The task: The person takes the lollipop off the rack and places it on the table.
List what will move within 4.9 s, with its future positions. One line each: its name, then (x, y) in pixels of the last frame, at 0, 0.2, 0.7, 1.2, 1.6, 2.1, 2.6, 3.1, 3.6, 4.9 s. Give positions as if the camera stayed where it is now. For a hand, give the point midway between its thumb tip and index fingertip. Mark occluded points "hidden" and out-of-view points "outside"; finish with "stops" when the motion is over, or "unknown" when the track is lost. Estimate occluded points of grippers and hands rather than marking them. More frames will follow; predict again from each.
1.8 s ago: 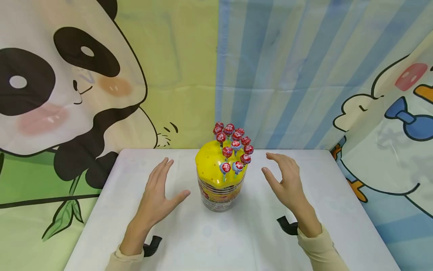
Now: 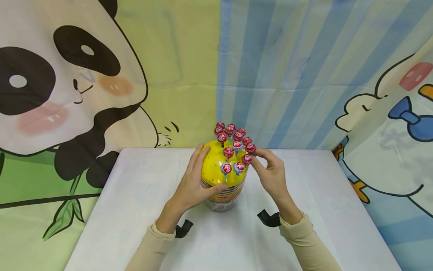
dark red wrapped lollipop: (250, 148) (254, 145) (262, 144) (255, 154) (252, 159) stops
dark red wrapped lollipop: (248, 159) (248, 159) (248, 159) (248, 159) (248, 159) (248, 159) (248, 159) (248, 159) (247, 160) (259, 151)
right hand: (249, 156) (251, 153) (260, 151) (254, 160) (251, 164) (252, 166) (257, 157) (256, 163) (247, 167) (255, 160)

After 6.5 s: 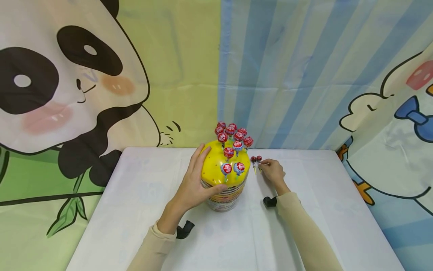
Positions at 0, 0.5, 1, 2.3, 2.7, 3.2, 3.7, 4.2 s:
blue and red wrapped lollipop: (239, 167) (239, 167) (239, 167) (239, 168) (242, 163) (261, 151) (272, 149) (271, 158)
right hand: (259, 165) (261, 164) (255, 161) (237, 177) (239, 173) (258, 161) (269, 157) (272, 164)

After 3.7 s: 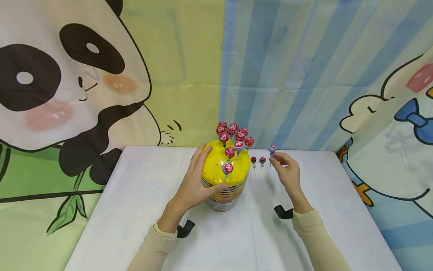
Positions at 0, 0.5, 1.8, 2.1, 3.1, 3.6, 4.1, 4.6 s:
blue and red wrapped lollipop: (273, 149) (272, 158) (267, 160) stops
red wrapped lollipop: (249, 142) (249, 142) (249, 142) (249, 142) (249, 141) (250, 139) (260, 141) (274, 148)
right hand: (269, 157) (272, 164) (268, 166) (269, 163) (249, 150) (247, 147) (258, 148) (273, 155)

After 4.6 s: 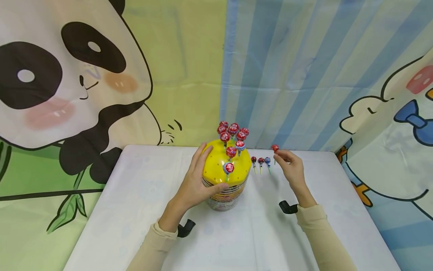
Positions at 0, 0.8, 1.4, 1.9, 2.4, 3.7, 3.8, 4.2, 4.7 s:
red wrapped lollipop: (275, 148) (275, 159) stops
blue and red wrapped lollipop: (229, 168) (229, 168) (229, 168) (229, 168) (229, 168) (228, 169) (228, 168) (230, 167) (249, 159)
right hand: (274, 155) (276, 164) (275, 165) (274, 162) (259, 157) (226, 178) (226, 177) (227, 176) (247, 168)

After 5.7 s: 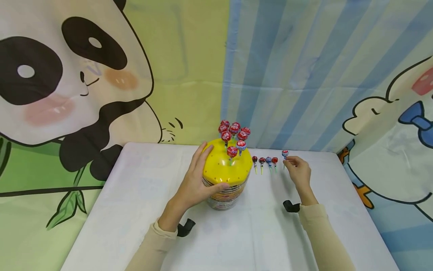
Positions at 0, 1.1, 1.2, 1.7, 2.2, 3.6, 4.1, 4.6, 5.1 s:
blue and red wrapped lollipop: (285, 154) (280, 161) (281, 161) hidden hidden (280, 161) stops
blue and red wrapped lollipop: (242, 145) (242, 145) (242, 145) (242, 145) (242, 145) (268, 141) (290, 144) (291, 155) (287, 161)
right hand: (284, 160) (281, 166) (282, 165) (270, 151) (248, 155) (266, 151) (288, 152) (291, 162) (289, 168)

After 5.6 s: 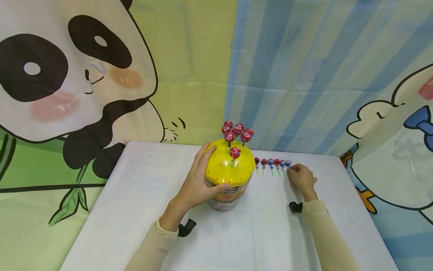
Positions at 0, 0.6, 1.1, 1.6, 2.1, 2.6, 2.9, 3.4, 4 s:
red wrapped lollipop: (235, 153) (235, 153) (235, 153) (235, 153) (235, 152) (268, 143) (286, 144) (300, 146) (299, 157)
right hand: (290, 170) (285, 159) (258, 158) (235, 165) (234, 161) (265, 153) (281, 153) (298, 154) (298, 163)

